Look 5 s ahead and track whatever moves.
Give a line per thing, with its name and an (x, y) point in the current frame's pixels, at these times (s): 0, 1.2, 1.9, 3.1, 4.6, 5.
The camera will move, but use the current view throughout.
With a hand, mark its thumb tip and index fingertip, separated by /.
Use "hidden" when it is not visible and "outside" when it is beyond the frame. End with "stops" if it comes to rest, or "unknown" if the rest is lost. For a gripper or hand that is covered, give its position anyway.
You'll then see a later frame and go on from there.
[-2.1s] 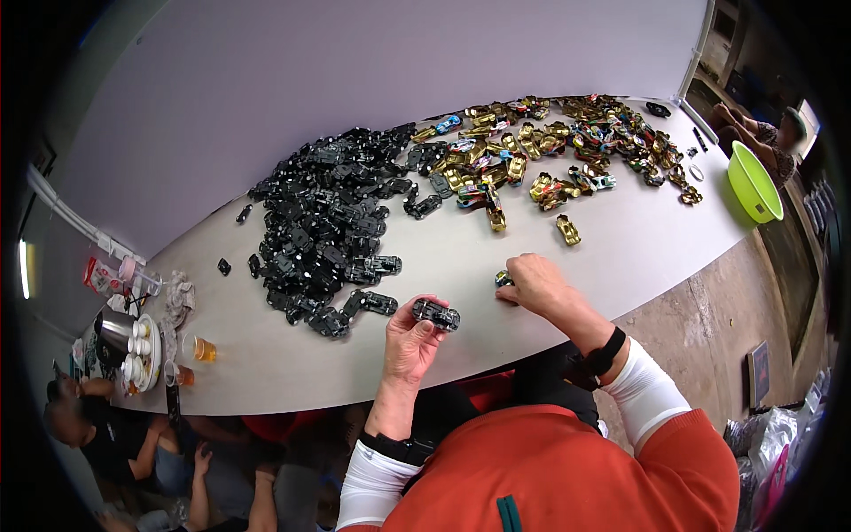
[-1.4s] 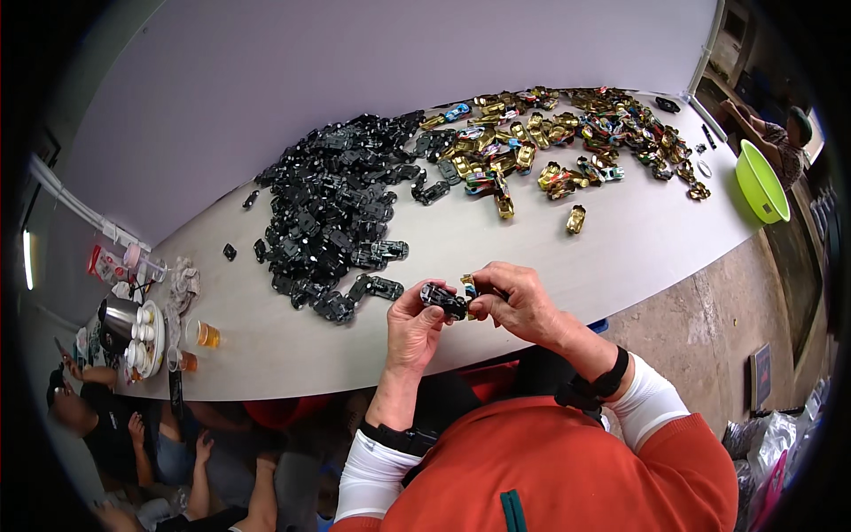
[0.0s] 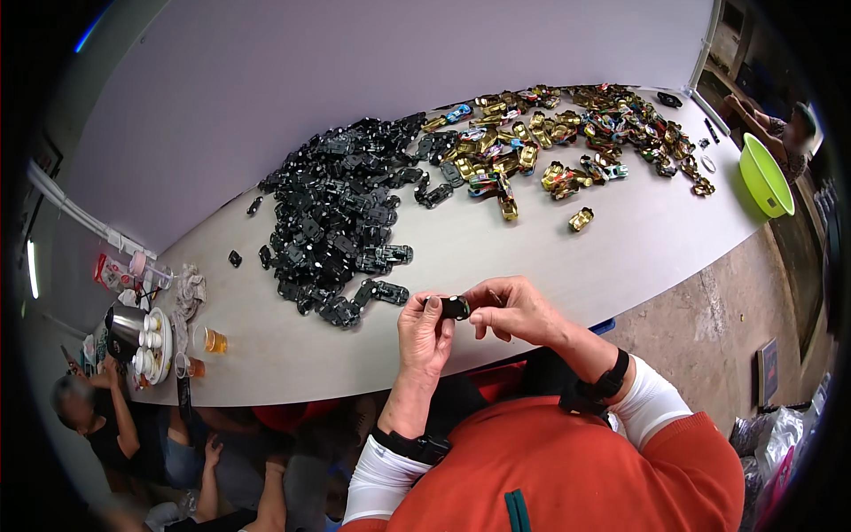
black toy car chassis: (448, 307) (445, 312) (442, 301) (461, 328) hidden hidden
black toy car chassis: (363, 294) (363, 294) (363, 294) (363, 294) (356, 275) (432, 295)
gold toy car shell with green and yellow print: (581, 219) (581, 219) (581, 219) (581, 219) (554, 237) (523, 262)
left hand: (439, 298)/(439, 298) (452, 306)/(445, 302) (441, 296)/(443, 292) (467, 328)/(473, 322) (368, 279)/(361, 260) (419, 287)/(436, 283)
right hand: (470, 317)/(466, 309) (473, 312)/(469, 313) (466, 312)/(466, 317) (479, 317)/(477, 317) (537, 259)/(556, 237) (526, 280)/(531, 237)

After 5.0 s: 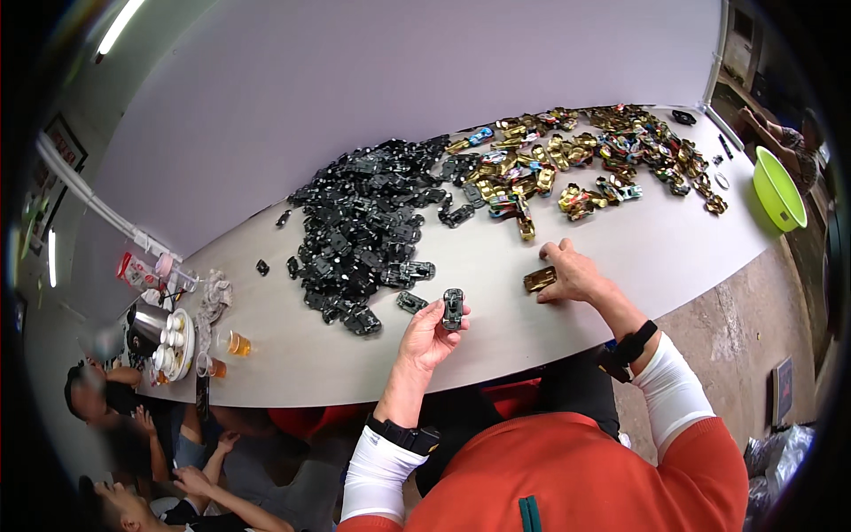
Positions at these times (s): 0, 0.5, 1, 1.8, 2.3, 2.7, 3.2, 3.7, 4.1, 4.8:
black toy car chassis: (452, 309) (480, 320) (495, 307) (481, 304) (475, 306) (473, 311) (492, 316) (477, 324) (467, 317) (474, 315)
gold toy car shell with green and yellow print: (540, 279) (538, 271) (517, 300) (503, 293) (507, 298) (501, 303) (515, 294) (525, 280) (496, 305) (499, 307)
left hand: (440, 301)/(456, 298) (471, 318)/(483, 306) (485, 308)/(491, 292) (463, 305)/(481, 290) (462, 312)/(474, 293) (459, 310)/(476, 297) (485, 314)/(493, 301) (468, 324)/(475, 306) (463, 324)/(459, 297) (473, 325)/(465, 297)
right hand: (542, 297)/(548, 256) (550, 286)/(545, 278) (523, 290)/(519, 290) (507, 310)/(509, 288) (511, 313)/(511, 294) (509, 316)/(505, 297) (539, 276)/(531, 262) (520, 287)/(532, 279) (497, 314)/(501, 309) (497, 317)/(503, 308)

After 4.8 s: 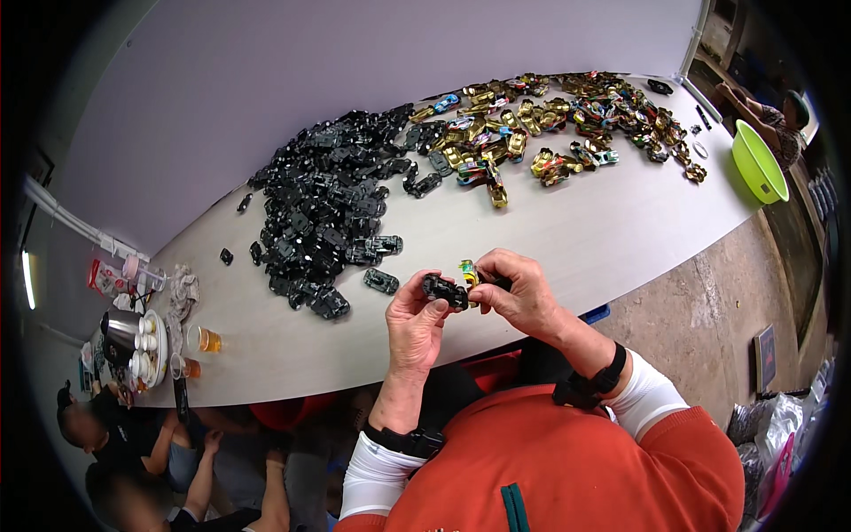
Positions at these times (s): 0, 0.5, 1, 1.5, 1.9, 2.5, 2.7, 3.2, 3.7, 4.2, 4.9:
black toy car chassis: (445, 291) (450, 290) (451, 299) (454, 299) (439, 300) (440, 301) (440, 300) (433, 289) (438, 305) (463, 330) (464, 325)
gold toy car shell with green and yellow print: (472, 281) (461, 288) (458, 298) (461, 298) (438, 288) (451, 297) (454, 298) (447, 281) (441, 291) (473, 325) (474, 317)
small black-handled screwdriver: (497, 281) (492, 293) (492, 291) (491, 288) (491, 286) (467, 304) (468, 304) (470, 297) (488, 300) hidden hidden
left hand: (446, 301)/(435, 271) (462, 309)/(449, 274) (463, 313)/(455, 282) (471, 307)/(457, 283) (424, 286)/(432, 284) (425, 291)/(435, 288) (426, 290)/(435, 288) (431, 280)/(430, 284) (444, 300)/(448, 291) (465, 332)/(474, 325) (468, 324)/(475, 321)
right hand: (470, 292)/(476, 281) (473, 298)/(464, 272) (472, 316)/(453, 277) (475, 322)/(452, 276) (485, 285)/(477, 285) (471, 305)/(459, 295) (470, 303)/(461, 300) (474, 295)/(464, 295) (491, 302)/(481, 297) (485, 329)/(478, 324) (484, 316)/(479, 322)

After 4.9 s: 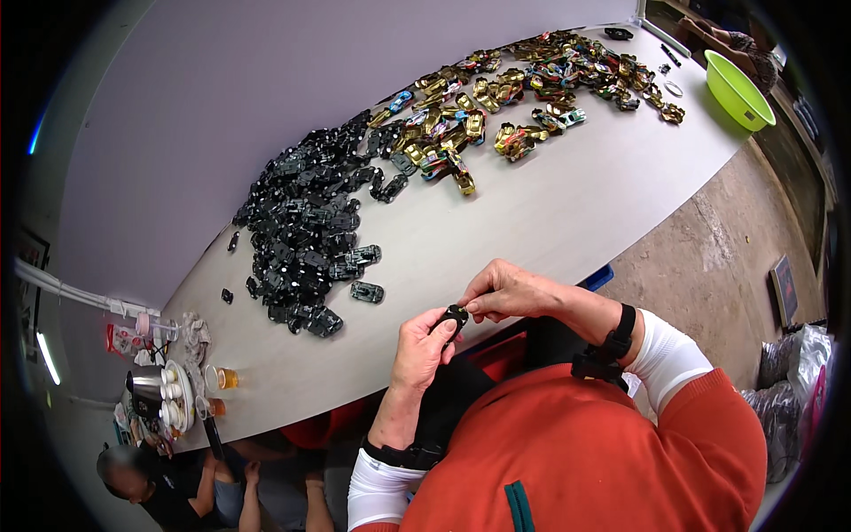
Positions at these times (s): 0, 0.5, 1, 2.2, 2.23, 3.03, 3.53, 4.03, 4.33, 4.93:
black toy car chassis: (367, 293) (367, 293) (367, 293) (446, 299) (444, 299) (427, 300) (431, 315) (426, 310) (425, 310) (433, 311)
white and green toy car shell: hidden hidden hidden (498, 227) (498, 227) (498, 227) (499, 224) (455, 278) (454, 295) (436, 310)
small black-handled screwdriver: hidden (478, 287) hidden hidden hidden hidden hidden (482, 273) (484, 288) (476, 308)
left hand: (455, 319)/(463, 315) (466, 335)/(474, 330) (495, 363)/(484, 346) (441, 314)/(431, 293) (441, 314)/(429, 292) (422, 310)/(414, 288) (418, 321)/(422, 302) (419, 320)/(411, 296) (423, 320)/(411, 294) (444, 325)/(429, 297)
right hand: (469, 309)/(465, 315) (483, 285)/(479, 294) (543, 167)/(534, 160) (459, 304)/(446, 275) (456, 306)/(444, 278) (449, 311)/(441, 287) (521, 214)/(493, 230) (469, 294)/(465, 279) (463, 315)/(462, 300) (458, 329)/(445, 298)

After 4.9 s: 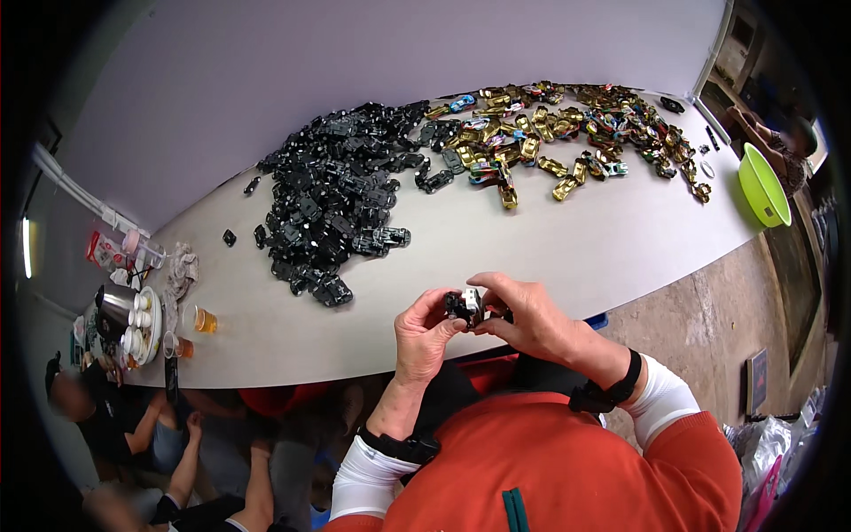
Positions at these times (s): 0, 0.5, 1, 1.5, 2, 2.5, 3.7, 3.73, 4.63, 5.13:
black toy car chassis: (457, 307) (468, 318) (467, 321) (478, 325) (478, 324) (464, 325) stops
white and green toy car shell: (472, 305) (473, 314) (470, 314) (489, 322) (483, 320) (471, 322) (481, 325) stops
small black-handled screwdriver: (503, 314) hidden hidden hidden hidden hidden (506, 339) (506, 340) hidden hidden
left hand: (466, 323)/(458, 293) (475, 329)/(470, 301) (472, 328)/(470, 296) (484, 336)/(479, 299) (485, 337)/(478, 303) (474, 339)/(466, 302) (466, 336)/(471, 299) (466, 336)/(472, 300) (468, 332)/(461, 297) (464, 333)/(461, 296)
right hand: (480, 330)/(477, 297) (484, 337)/(478, 305) (489, 342)/(473, 289) (495, 351)/(483, 309) (494, 347)/(485, 309) (492, 346)/(469, 307) (487, 351)/(470, 307) stops

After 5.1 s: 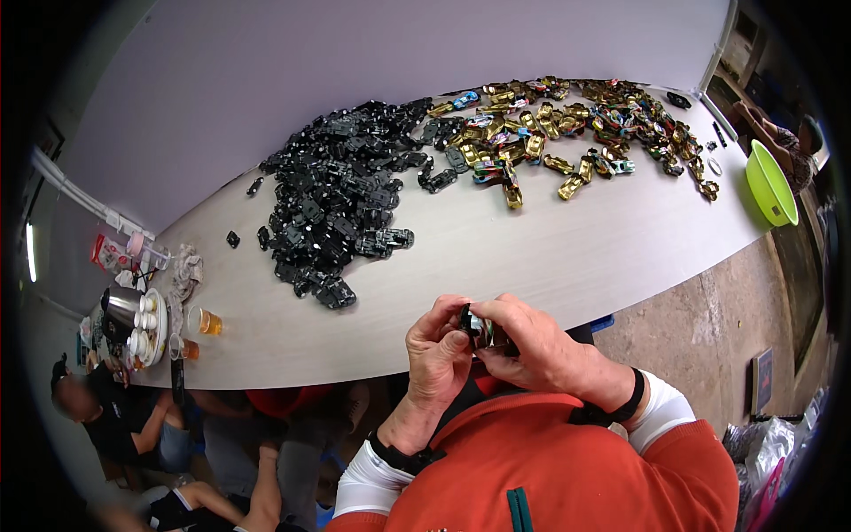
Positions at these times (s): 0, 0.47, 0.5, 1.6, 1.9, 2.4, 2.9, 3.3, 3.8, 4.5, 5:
black toy car chassis: (471, 326) (475, 328) (475, 328) (482, 333) (479, 337) (479, 334) (478, 339) (484, 348) (485, 341) (487, 338) (479, 327)
small black-handled screwdriver: hidden hidden hidden hidden hidden hidden hidden hidden (513, 335) (515, 323) (515, 317)
left hand: (466, 338)/(463, 301) (474, 339)/(466, 303) (474, 339)/(465, 304) (467, 331)/(469, 324) (466, 330)/(462, 331) (466, 323)/(464, 323) (469, 341)/(470, 324) (474, 350)/(473, 333) (475, 341)/(477, 329) (486, 339)/(483, 318) (475, 322)/(465, 296)
right hand: (487, 351)/(475, 308) (494, 356)/(476, 306) (493, 356)/(475, 306) (495, 338)/(479, 316) (491, 343)/(475, 323) (489, 339)/(478, 323) (489, 341)/(476, 318) (503, 343)/(486, 327) (501, 333)/(488, 323) (497, 326)/(486, 326) (492, 316)/(484, 309)

